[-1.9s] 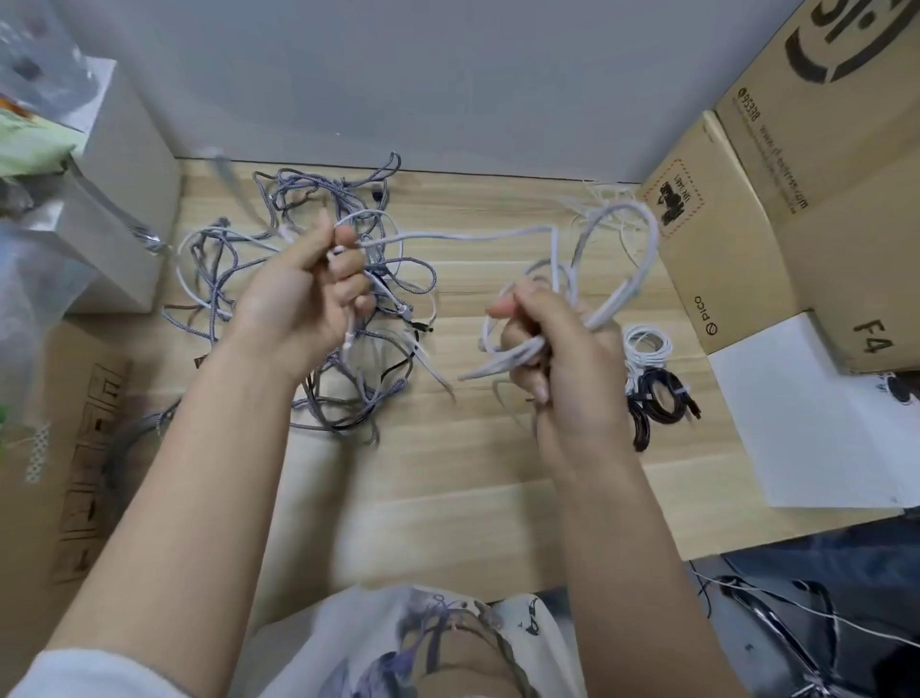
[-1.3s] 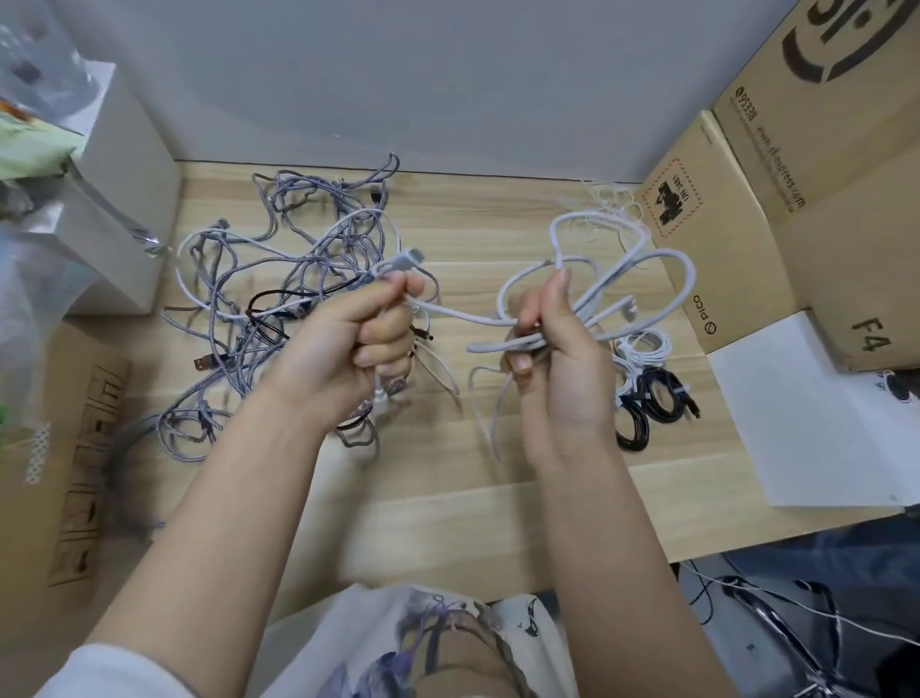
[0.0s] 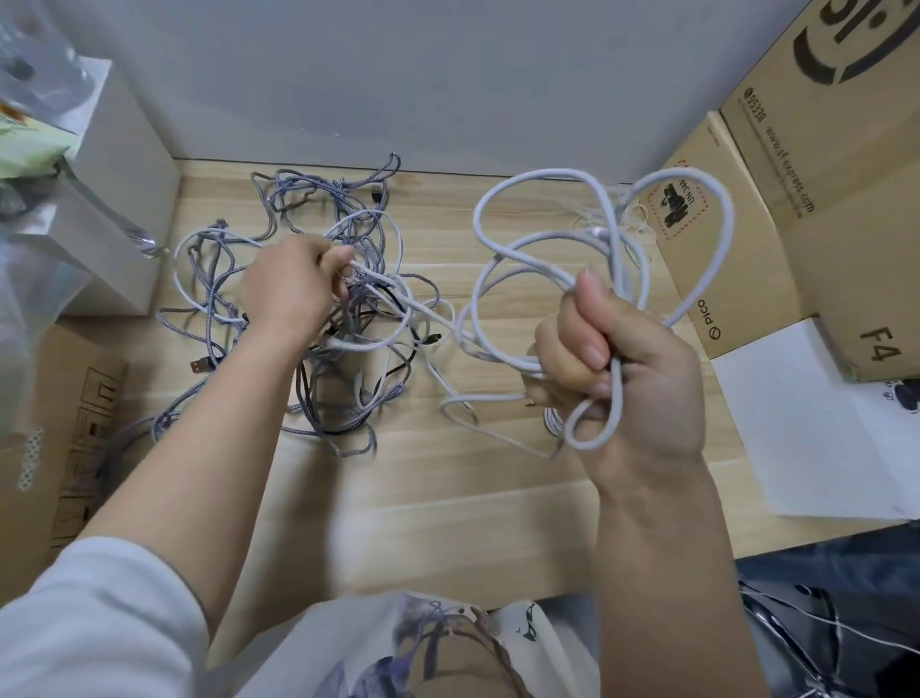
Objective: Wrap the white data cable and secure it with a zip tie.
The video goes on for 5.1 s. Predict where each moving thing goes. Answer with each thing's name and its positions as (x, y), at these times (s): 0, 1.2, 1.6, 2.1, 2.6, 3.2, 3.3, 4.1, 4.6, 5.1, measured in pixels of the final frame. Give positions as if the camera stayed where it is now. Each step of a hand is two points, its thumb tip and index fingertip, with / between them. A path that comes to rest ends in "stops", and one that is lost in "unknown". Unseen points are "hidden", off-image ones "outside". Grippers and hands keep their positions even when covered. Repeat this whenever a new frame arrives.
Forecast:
white data cable: (597, 281) (515, 320) (654, 290) (632, 293) (609, 294) (595, 320) (584, 314) (645, 324) (670, 316) (584, 334)
tangled pile of cables: (295, 295) (295, 295) (295, 295) (282, 264) (283, 255) (284, 257) (284, 257) (285, 260) (282, 265) (284, 282)
left hand: (345, 234)/(343, 277) (484, 257)/(512, 306) (405, 397)/(388, 318) (363, 356)/(350, 314) (401, 332)/(345, 263) (497, 330)/(528, 309) (516, 331)/(520, 329) (314, 282)/(329, 286) (299, 308)/(288, 279) (486, 383)/(516, 362)
right hand: (583, 278)/(615, 365) (453, 335)/(453, 321) (607, 285)/(619, 278) (630, 291)/(613, 280) (610, 285)/(596, 279) (549, 317)/(566, 317) (530, 321)/(544, 313) (651, 314)/(629, 323) (691, 302)/(664, 317) (605, 306)/(582, 320)

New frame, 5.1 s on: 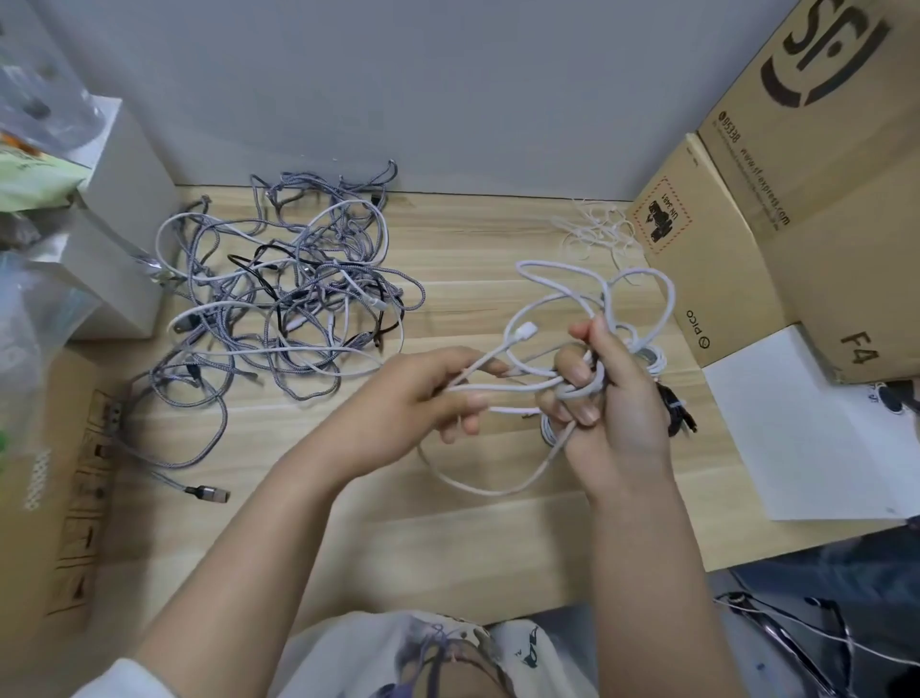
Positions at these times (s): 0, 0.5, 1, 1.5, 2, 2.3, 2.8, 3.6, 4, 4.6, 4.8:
white data cable: (575, 345) (457, 409) (450, 420) (464, 414) (458, 406) (397, 402) (418, 415) (459, 407) (434, 384) (400, 371) (434, 412)
left hand: (483, 395)/(511, 374) (451, 359)/(463, 374) (468, 329)/(489, 307) (481, 371)/(493, 385) (449, 309)/(472, 342) (417, 309)/(454, 267) (427, 360)/(457, 344) (488, 398)/(497, 474) (458, 354)/(531, 358) (434, 361)/(441, 309) (482, 415)/(500, 418)
right hand: (594, 318)/(573, 332) (471, 470)/(473, 467) (424, 392)/(415, 344) (494, 354)/(475, 360) (453, 364)/(441, 399) (390, 423)/(381, 432) (423, 423)/(417, 422) (463, 379)/(479, 367) (480, 347)/(465, 395) (386, 439)/(411, 473) (424, 417)/(419, 413)

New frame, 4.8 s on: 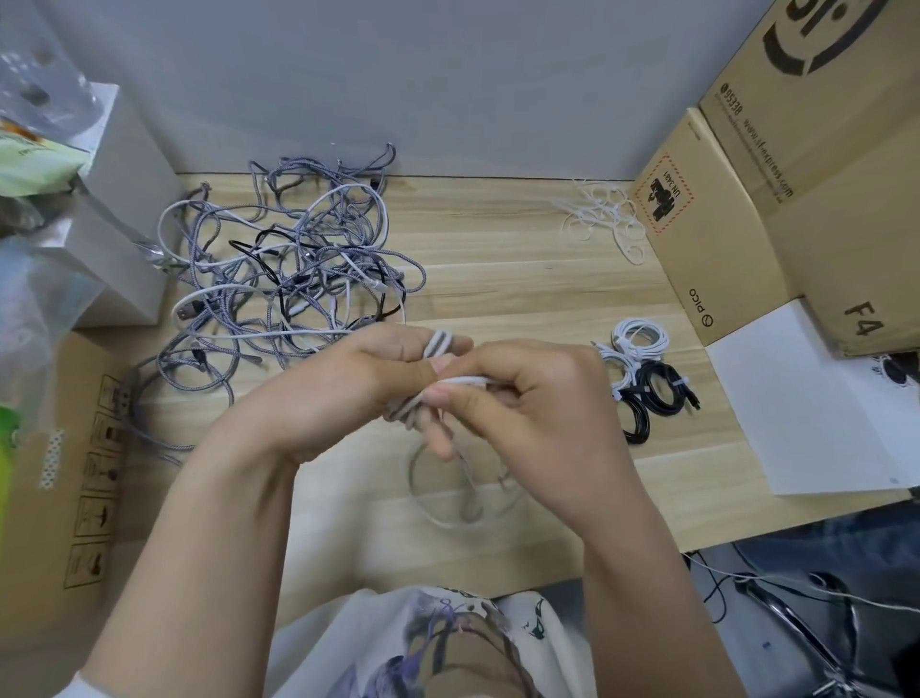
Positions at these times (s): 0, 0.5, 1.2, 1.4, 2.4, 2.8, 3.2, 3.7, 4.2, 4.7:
white data cable: (431, 377) (453, 350) (415, 301) (459, 357) (399, 280) (462, 374) (467, 318) (449, 304) (493, 327) (448, 353)
left hand: (479, 381)/(497, 384) (460, 335)/(537, 360) (441, 298)/(452, 260) (470, 306)/(489, 366) (430, 251)/(452, 254) (460, 278)/(500, 420) (474, 264)/(477, 338) (436, 218)/(485, 238) (515, 302)/(508, 370) (493, 398)/(478, 405)
right hand: (422, 381)/(417, 379) (473, 319)/(447, 351) (421, 383)/(453, 425) (451, 359)/(468, 385) (422, 392)/(453, 433) (435, 370)/(455, 375) (513, 308)/(511, 352) (439, 386)/(449, 413) (539, 315)/(512, 365) (499, 337)/(519, 342)

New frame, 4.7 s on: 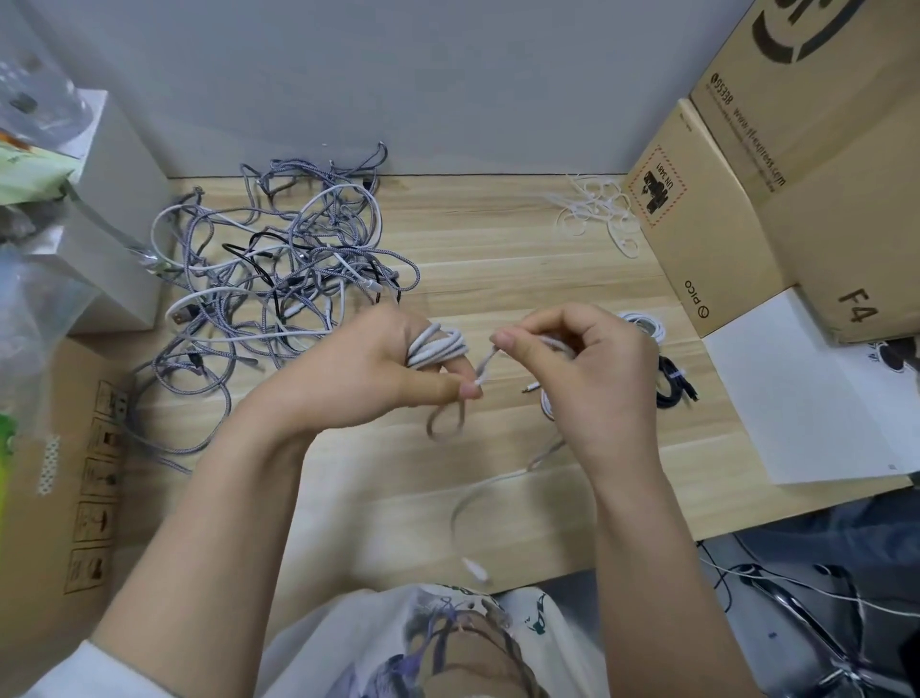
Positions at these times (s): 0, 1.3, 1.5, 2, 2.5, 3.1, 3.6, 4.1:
white data cable: (438, 348) (392, 288) (381, 287) (383, 300) (394, 284) (396, 337) (356, 260) (421, 302)
left hand: (484, 392)/(470, 400) (443, 327)/(437, 337) (413, 313)/(424, 329) (444, 330)/(425, 354) (451, 300)/(432, 328) (447, 343)/(415, 381) (319, 193)/(372, 183) (443, 289)/(464, 316)
right hand: (489, 332)/(509, 336) (468, 301)/(444, 323) (485, 298)/(470, 322) (542, 284)/(518, 330) (459, 338)/(448, 369) (533, 260)/(521, 325) (490, 299)/(487, 345) (426, 342)/(438, 375)

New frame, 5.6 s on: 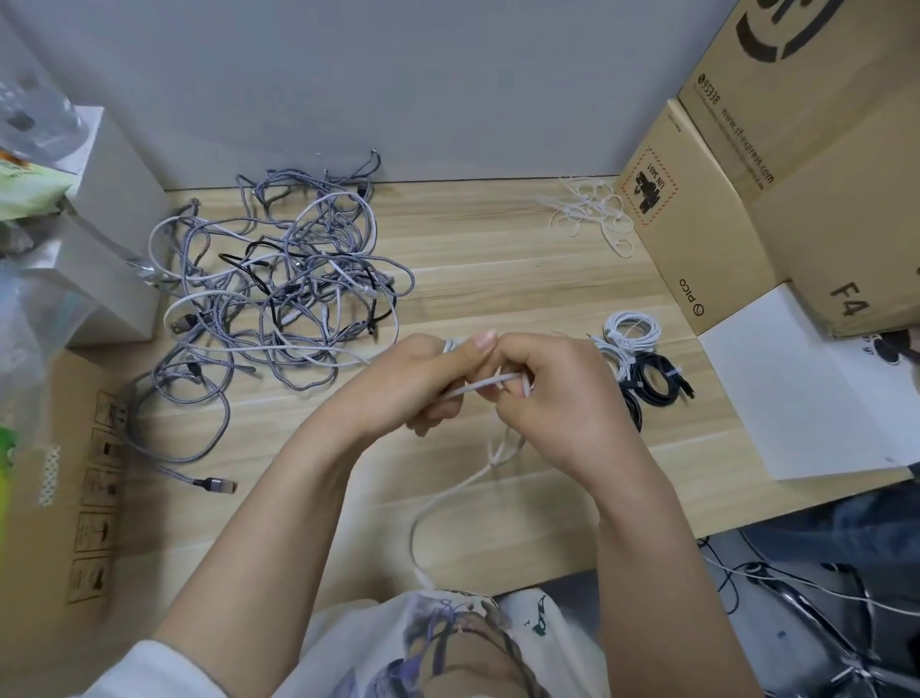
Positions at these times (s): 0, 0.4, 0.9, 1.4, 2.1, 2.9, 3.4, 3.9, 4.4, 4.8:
white data cable: (457, 363) (418, 341) (396, 302) (420, 343) (395, 307) (417, 370) (371, 284) (431, 302) (436, 383) (409, 291)
left hand: (508, 335)/(481, 407) (457, 368)/(462, 373) (454, 317)/(458, 328) (457, 373)/(469, 376) (437, 321)/(427, 347) (461, 390)/(430, 425) (349, 221)/(375, 213) (459, 313)/(478, 317) (436, 301)/(460, 425) (394, 225)/(459, 228)
right hand: (508, 391)/(478, 389) (499, 394)/(501, 382) (477, 359)/(461, 376) (540, 318)/(521, 343) (427, 364)/(436, 368) (563, 276)/(539, 276) (466, 351)/(473, 397) (427, 379)/(476, 410) (484, 327)/(499, 362) (469, 339)/(483, 382)

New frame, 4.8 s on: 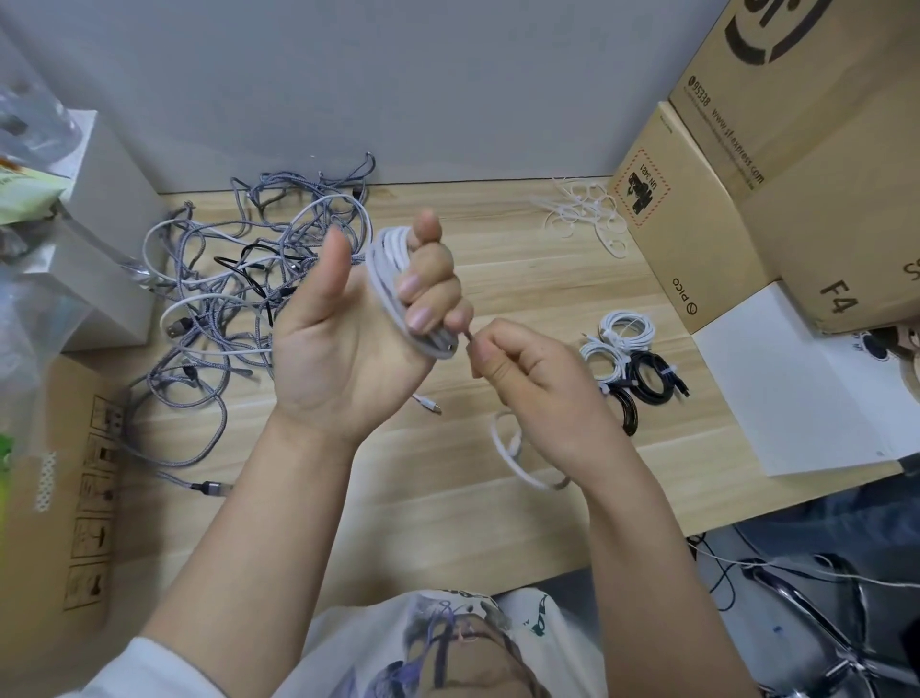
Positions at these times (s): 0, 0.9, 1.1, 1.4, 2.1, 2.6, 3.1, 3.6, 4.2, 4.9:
white data cable: (407, 292) (439, 393) (418, 354) (408, 308) (448, 373) (437, 360) (409, 349) (426, 407) (440, 410) (398, 328)
left hand: (392, 227)/(456, 229) (418, 294)/(473, 431) (335, 249)/(446, 378) (327, 199)/(461, 256) (470, 308)/(492, 377) (457, 297)/(468, 378) (406, 292)/(418, 310) (467, 346)/(473, 409) (482, 380)/(476, 431) (399, 260)/(460, 287)
right hand: (467, 340)/(481, 382) (495, 331)/(505, 363) (516, 318)/(520, 358) (467, 361)/(473, 403) (460, 385)/(461, 419) (523, 303)/(525, 337) (493, 344)/(513, 375) (565, 286)/(560, 330) (554, 285)/(552, 319) (519, 326)/(531, 345)

